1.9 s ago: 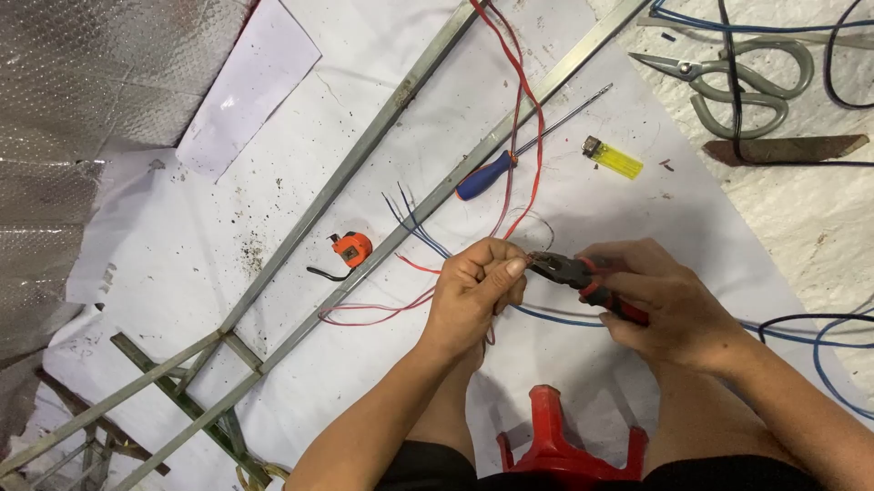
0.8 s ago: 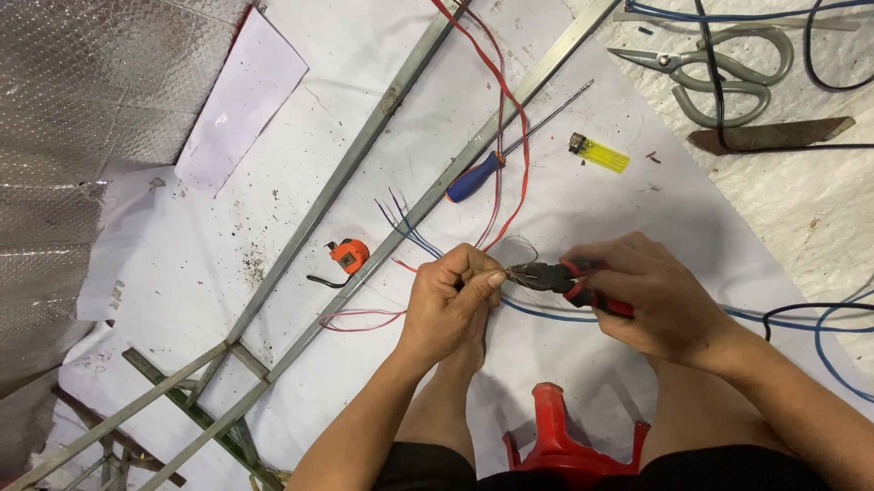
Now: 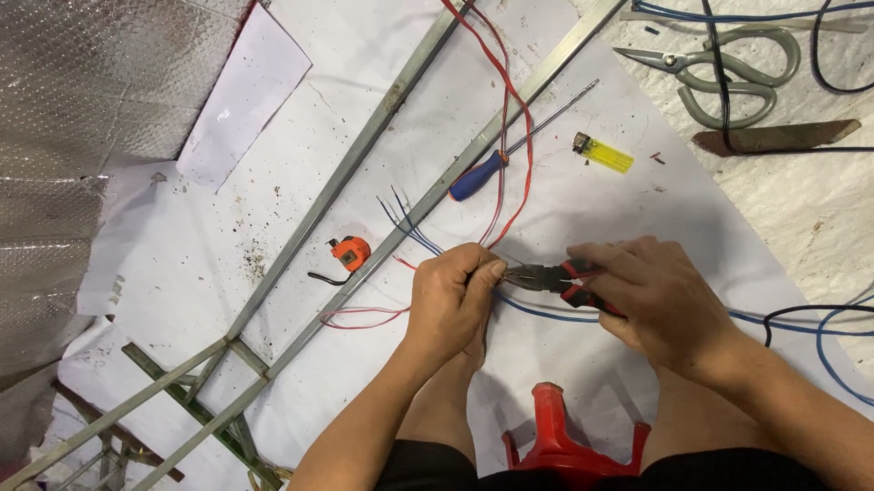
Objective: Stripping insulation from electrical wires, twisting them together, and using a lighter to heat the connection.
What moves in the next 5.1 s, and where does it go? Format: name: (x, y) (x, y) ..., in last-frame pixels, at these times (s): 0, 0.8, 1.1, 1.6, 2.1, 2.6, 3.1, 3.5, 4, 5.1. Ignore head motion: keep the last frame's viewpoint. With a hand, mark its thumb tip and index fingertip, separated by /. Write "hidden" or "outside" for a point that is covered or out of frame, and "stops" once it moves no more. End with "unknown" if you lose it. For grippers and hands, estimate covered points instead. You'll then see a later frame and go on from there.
left hand: (498, 262)/(500, 277) (501, 285)/(513, 284) (492, 275)/(490, 276) (491, 263)/(491, 269) (504, 273)/(499, 281) (506, 275)/(507, 278) (500, 287)/(500, 298) (492, 290)/(493, 310) (505, 284)/(513, 301) (506, 291)/(508, 307)
right hand: (602, 303)/(584, 287) (614, 286)/(582, 271) (614, 305)/(572, 278) (605, 315)/(564, 298) (597, 304)/(568, 293) (603, 306)/(577, 305) (608, 305)/(577, 288) (602, 305)/(589, 295) (582, 277)/(591, 264) (610, 304)/(581, 272)

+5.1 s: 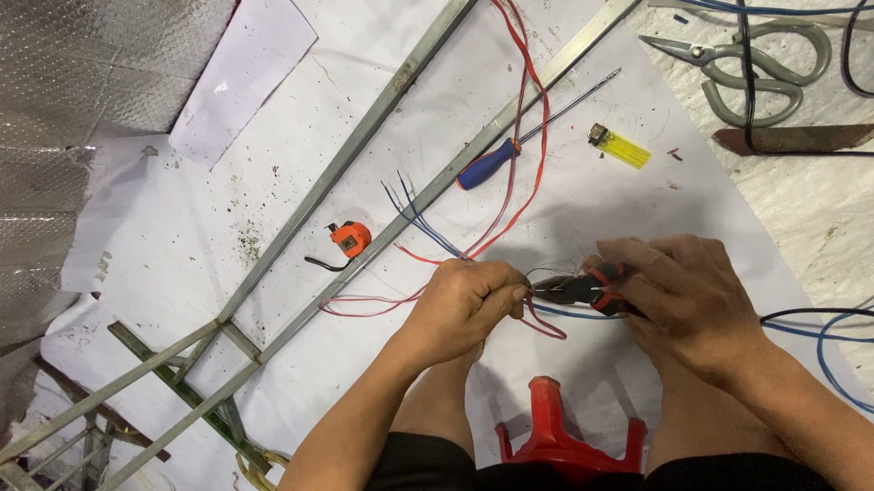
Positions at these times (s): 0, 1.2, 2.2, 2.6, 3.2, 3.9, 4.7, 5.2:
red and black pliers: (591, 289) (603, 278) (602, 287) (597, 297) (591, 310) (588, 311) (594, 300) (594, 302)
left hand: (521, 287)/(522, 303) (523, 277)/(508, 296) (544, 276)/(544, 279) (541, 279)/(527, 256) (538, 301)/(528, 289) (535, 290)/(525, 288) (541, 285)/(523, 279) (536, 285)/(515, 290)
right hand: (624, 304)/(597, 270) (616, 285)/(618, 258) (630, 313)/(601, 284) (625, 342)/(580, 314) (633, 350)/(581, 330) (619, 358)/(602, 360) (629, 338)/(595, 331) (632, 339)/(594, 331)

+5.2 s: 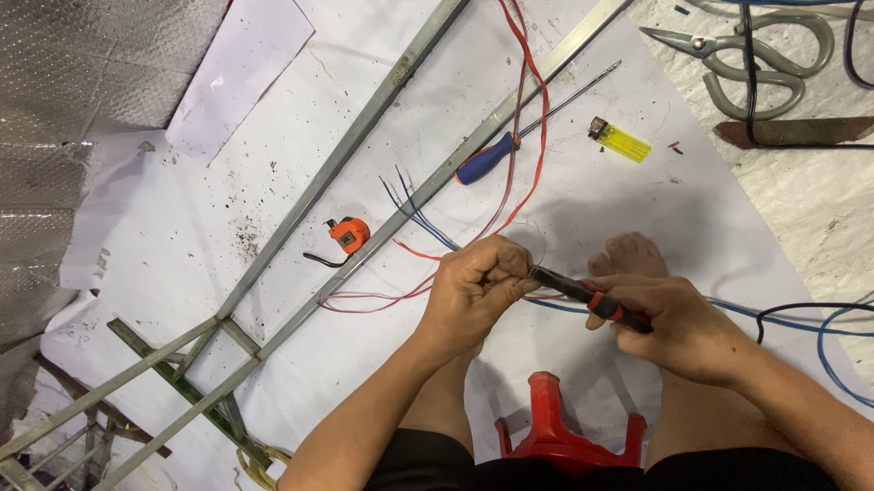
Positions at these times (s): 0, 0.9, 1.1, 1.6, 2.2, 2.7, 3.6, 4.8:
left hand: (535, 280)/(514, 284) (534, 285)/(526, 269) (538, 284)/(527, 274) (537, 286)/(526, 278) (526, 254)/(533, 260) (526, 286)/(548, 282) (516, 286)/(517, 311) (522, 283)/(533, 296)
right hand: (631, 334)/(593, 325) (608, 346)/(582, 328) (609, 342)/(581, 326) (614, 339)/(587, 326) (614, 357)/(611, 357) (618, 316)/(593, 309) (629, 318)/(593, 285) (631, 363)/(616, 365)

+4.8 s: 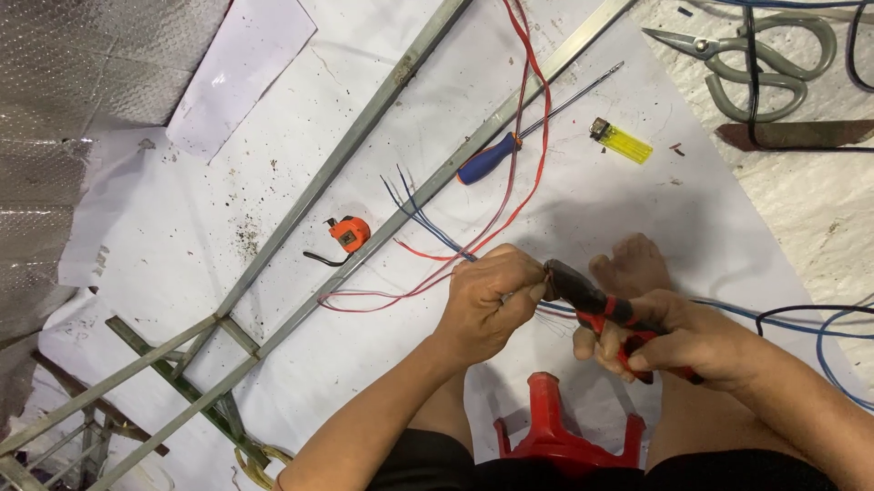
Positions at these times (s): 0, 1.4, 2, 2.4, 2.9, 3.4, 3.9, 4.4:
red and black pliers: (604, 311) (618, 267) (607, 280) (609, 298) (628, 371) (650, 351) (560, 415) (501, 404)
red electrical wire: (522, 209) (544, 208) (546, 220) (540, 264) (497, 297) (459, 392) (433, 381) (441, 390)
left hand: (525, 284)/(536, 298) (529, 303)/(527, 318) (544, 283)/(553, 278) (531, 323)/(550, 300) (415, 253)/(410, 186) (349, 381)/(369, 320) (451, 426)/(470, 404) (276, 346)/(290, 331)
right hand: (634, 365)/(618, 367) (625, 324)/(629, 334) (620, 348)/(570, 298) (601, 371)/(564, 318) (597, 458)/(570, 353) (536, 385)/(555, 337) (468, 445)/(480, 381) (501, 464)/(437, 382)

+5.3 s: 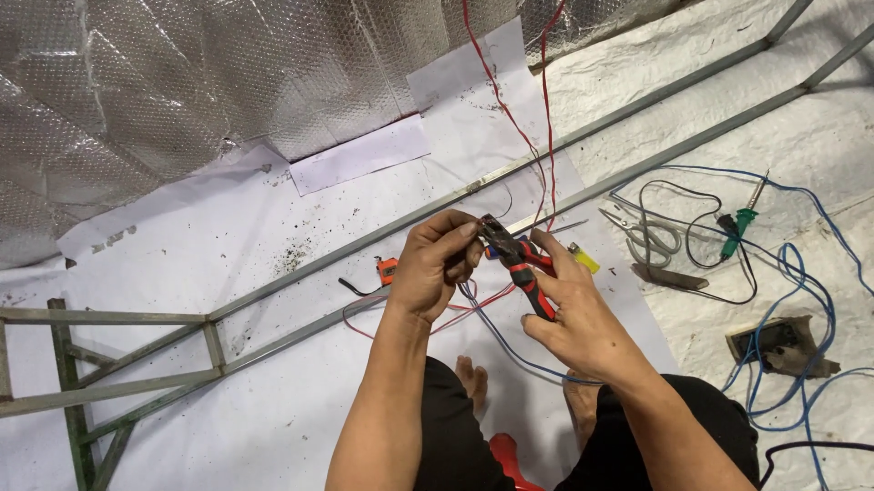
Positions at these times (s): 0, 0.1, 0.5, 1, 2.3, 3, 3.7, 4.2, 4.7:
red and black pliers: (519, 262) (521, 262) (524, 261) (520, 262) (509, 259) (521, 260) (577, 230) (631, 217) (685, 190)
red electrical wire: (550, 218) (552, 219) (555, 219) (557, 219) (543, 217) (553, 226) (550, 227) (548, 235) (546, 239)
left hand: (473, 223)/(476, 223) (478, 231)/(483, 229) (493, 251)/(495, 251) (487, 247)/(494, 237) (482, 220)/(493, 239) (456, 207)/(470, 224) (548, 249)/(560, 245) (566, 264)/(564, 259) (537, 263)/(539, 257)
right hand: (528, 321)/(501, 259) (531, 322)/(502, 259) (540, 311)/(516, 265) (541, 305)/(529, 287) (547, 302)/(533, 280) (557, 310)/(534, 276) (538, 262)/(544, 262) (575, 230)/(585, 236) (631, 196)/(648, 202)

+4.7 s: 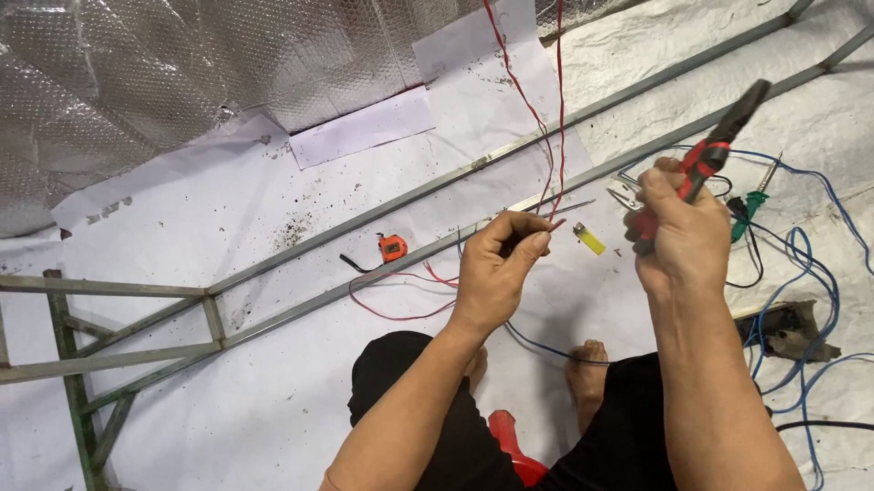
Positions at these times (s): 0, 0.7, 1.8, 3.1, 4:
red and black pliers: (702, 161) (868, 22) (630, 186) (604, 203) (646, 199)
left hand: (545, 236)/(547, 230) (478, 197)/(478, 194) (547, 233)/(547, 229) (516, 208)/(521, 212) (561, 240)/(554, 218)
right hand: (644, 168)/(661, 174) (787, 61)/(801, 63) (588, 234)/(588, 226) (550, 241)/(557, 225) (587, 234)/(587, 230)

